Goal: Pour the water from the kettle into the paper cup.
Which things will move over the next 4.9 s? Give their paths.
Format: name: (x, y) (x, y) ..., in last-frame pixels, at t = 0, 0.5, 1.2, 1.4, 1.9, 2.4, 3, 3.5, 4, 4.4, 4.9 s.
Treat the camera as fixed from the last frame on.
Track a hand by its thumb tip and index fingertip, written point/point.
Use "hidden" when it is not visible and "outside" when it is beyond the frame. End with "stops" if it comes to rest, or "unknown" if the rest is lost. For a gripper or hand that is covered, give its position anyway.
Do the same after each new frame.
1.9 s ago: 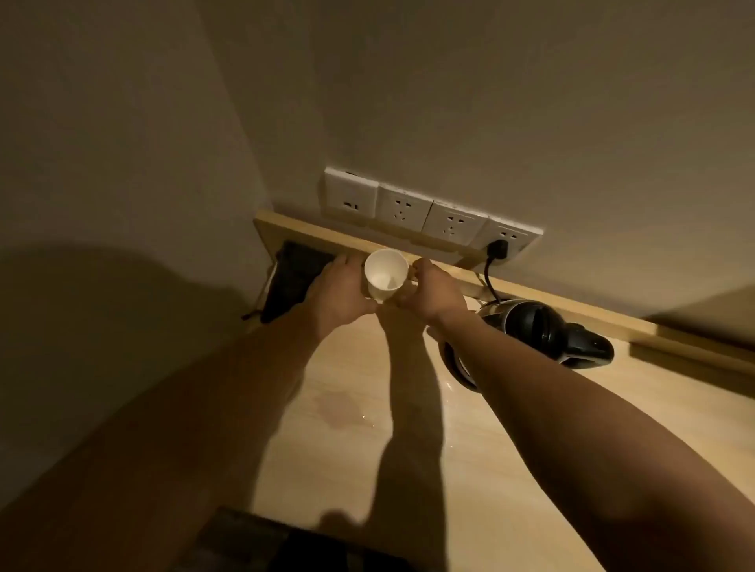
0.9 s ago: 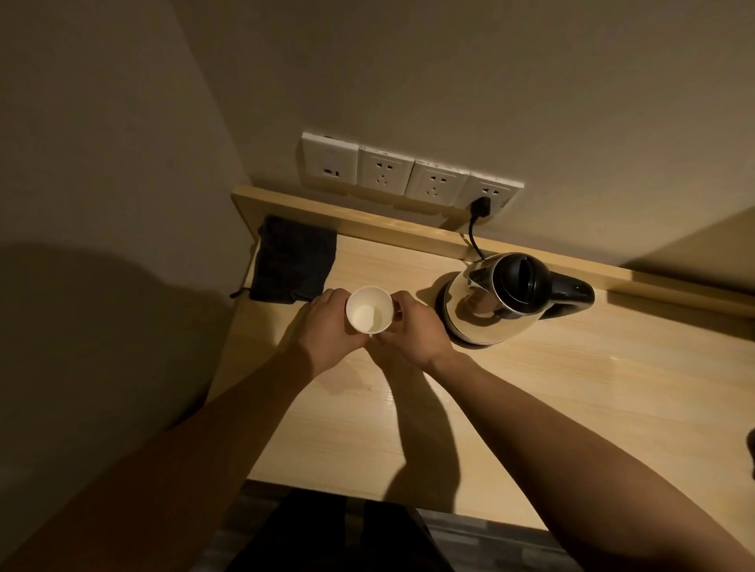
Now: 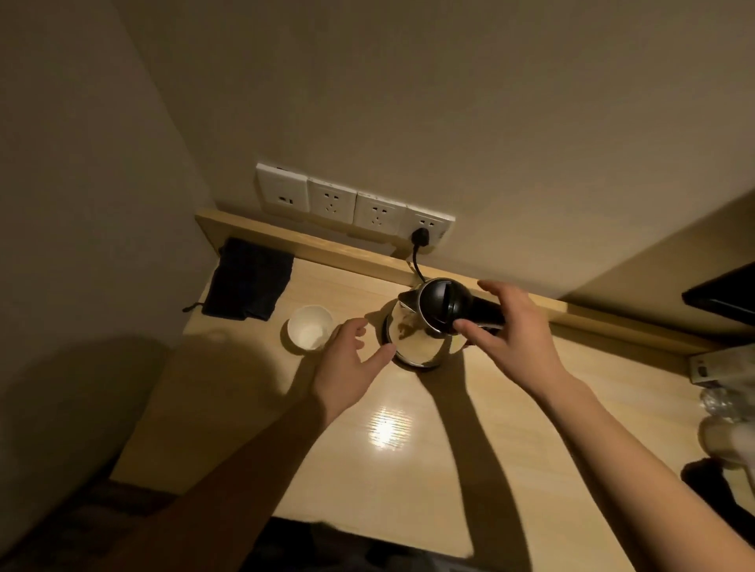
steel electric kettle with black handle: (434, 318) (446, 321) (409, 326) (392, 329) (390, 337) (396, 338) (399, 339) (400, 339) (400, 338) stops
left hand: (390, 345)/(369, 316) (448, 348)/(430, 334) (407, 343)/(372, 312) (389, 346)/(356, 320) (384, 348)/(364, 330) (387, 350)/(369, 331) (386, 352)/(372, 333) (384, 352)/(370, 332) (385, 354)/(375, 334) (388, 355)/(382, 343) (387, 355)/(379, 342)
right hand: (456, 322)/(478, 285) (471, 331)/(466, 291) (433, 328)/(428, 286) (412, 326)/(404, 286) (392, 326)/(391, 290) (392, 324)/(392, 293) (389, 322)/(391, 292) (387, 322)/(388, 293) (384, 320)/(386, 293) stops

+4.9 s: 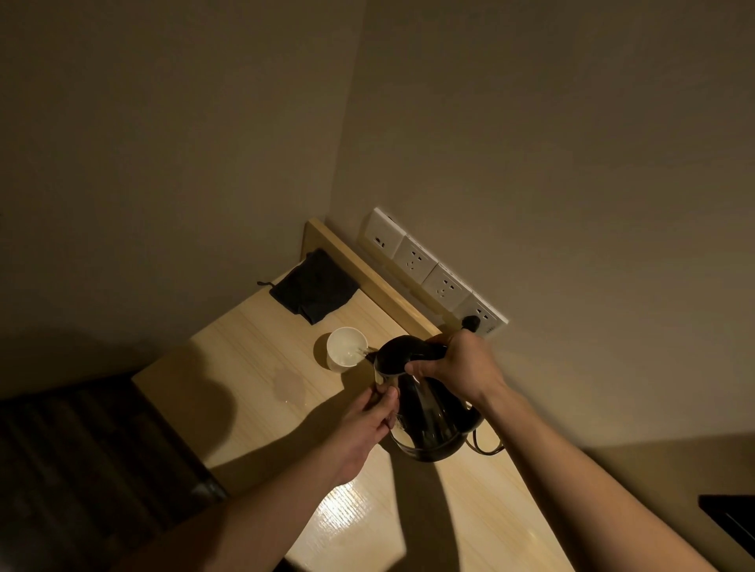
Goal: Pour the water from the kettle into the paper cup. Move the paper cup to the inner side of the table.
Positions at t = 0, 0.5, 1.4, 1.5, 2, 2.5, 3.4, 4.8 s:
white paper cup: (346, 349) (346, 349) (346, 349) (346, 349) (346, 349) (346, 349) (347, 349) (380, 306)
steel electric kettle with black handle: (420, 393) (420, 392) (410, 385) (414, 383) (450, 395) (452, 402) stops
left hand: (399, 396)/(396, 385) (394, 391)/(390, 379) (404, 393)/(396, 369) (408, 401)/(401, 369) (447, 413)/(449, 386) (448, 427)/(441, 407) (329, 366)/(343, 329) (371, 315)/(382, 292)
right hand: (407, 363)/(423, 348) (406, 358)/(421, 340) (420, 379)/(430, 352) (431, 390)/(443, 357) (476, 413)/(491, 384) (482, 425)/(494, 394) (336, 369)/(363, 342) (371, 316)/(394, 303)

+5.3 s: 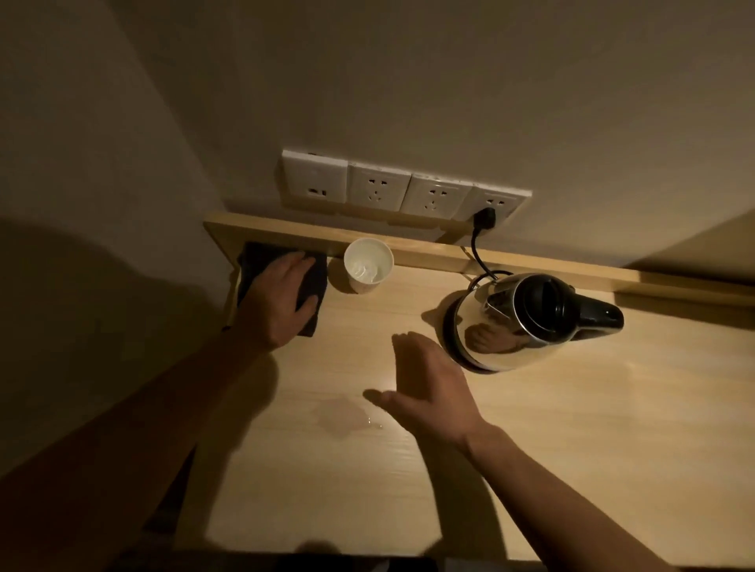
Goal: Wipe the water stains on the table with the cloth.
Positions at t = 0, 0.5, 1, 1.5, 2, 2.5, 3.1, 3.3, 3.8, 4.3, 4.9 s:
dark gray cloth: (283, 288) (283, 283) (282, 284) (276, 324) (253, 431) (263, 512) (321, 318) (322, 322) (329, 399) (330, 458) (331, 470)
left hand: (311, 299)/(304, 265) (319, 305)/(304, 260) (322, 302)/(309, 259) (312, 350)/(299, 303) (292, 467)/(273, 412) (270, 535)/(276, 518) (356, 331)/(339, 296) (365, 341)/(346, 299) (367, 431)/(357, 382) (375, 496)/(356, 435) (271, 421)/(265, 379)
right hand: (376, 387)/(406, 329) (391, 456)/(442, 389) (391, 454)/(439, 388) (393, 455)/(438, 389) (392, 462)/(436, 393) (393, 463)/(437, 393) (393, 455)/(437, 389) (393, 455)/(437, 389) (393, 457)/(436, 391) (398, 454)/(436, 388) (276, 537)/(300, 452)

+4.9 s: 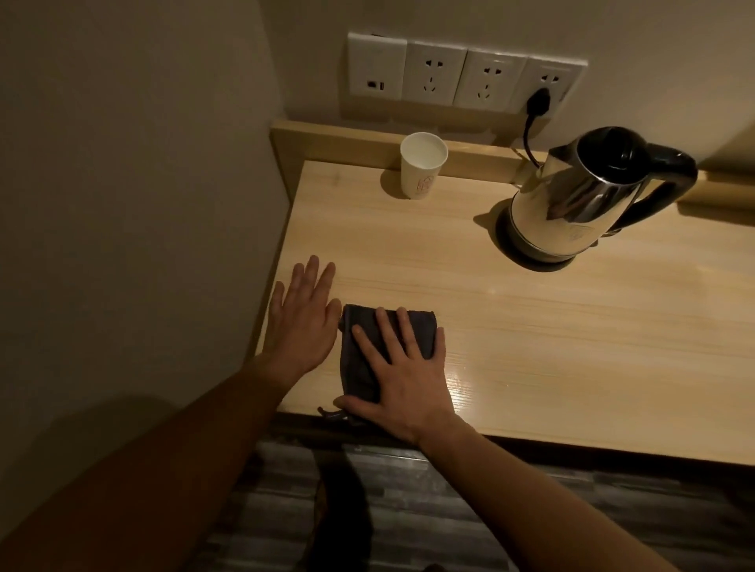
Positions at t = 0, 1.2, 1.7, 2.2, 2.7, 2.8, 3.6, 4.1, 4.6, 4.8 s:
dark gray cloth: (388, 359) (427, 224) (430, 248) (438, 331) (446, 422) (458, 419) (467, 261) (493, 351) (509, 436) (586, 372)
left hand: (333, 298)/(325, 262) (354, 301)/(328, 265) (356, 299)/(328, 262) (353, 300)/(326, 263) (405, 320)/(388, 277) (420, 321)/(399, 280) (426, 325)/(402, 281) (424, 324)/(401, 281) (472, 345)/(454, 301) (477, 347)/(451, 301)
right hand: (341, 394)/(361, 325) (399, 243)/(410, 207) (406, 268)/(409, 232) (415, 359)/(415, 314) (441, 448)/(431, 409) (462, 435)/(446, 410) (448, 285)/(444, 251) (469, 382)/(468, 333) (502, 455)/(493, 429) (585, 375)/(570, 363)

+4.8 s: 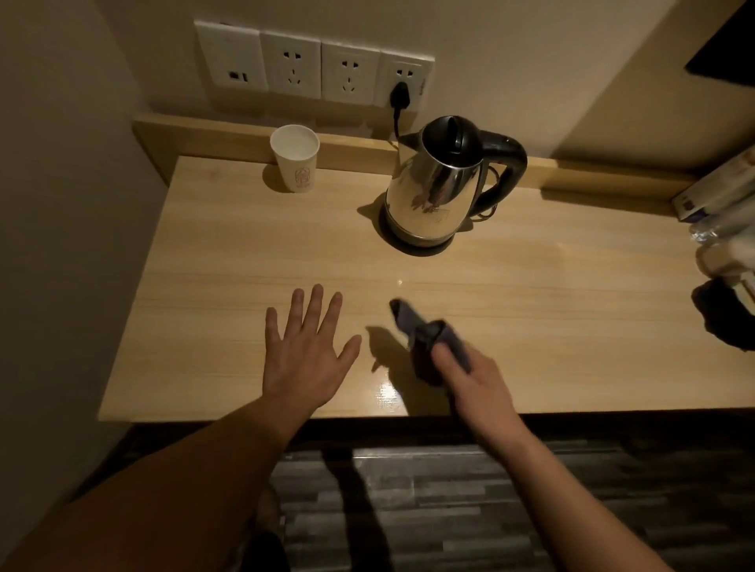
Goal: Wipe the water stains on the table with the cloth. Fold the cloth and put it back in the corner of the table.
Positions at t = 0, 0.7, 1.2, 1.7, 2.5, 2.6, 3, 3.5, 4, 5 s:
dark gray cloth: (432, 342) (419, 304) (423, 394) (481, 249) (462, 326) (463, 343) (463, 411) (313, 377) (205, 228) (223, 175)
left hand: (355, 333)/(333, 290) (357, 332)/(334, 289) (358, 333)/(335, 290) (377, 337)/(333, 295) (375, 337)/(333, 294) (375, 337)/(333, 293) (371, 340)/(344, 315) (273, 338)/(284, 329) (172, 181)/(181, 192) (213, 192)/(201, 163)
right hand: (432, 345)/(417, 335) (399, 327)/(400, 291) (417, 420)/(409, 388) (479, 262)/(469, 250) (448, 349)/(441, 316) (451, 369)/(443, 334) (476, 388)/(446, 381) (321, 380)/(313, 362) (224, 194)/(224, 218) (214, 197)/(232, 168)

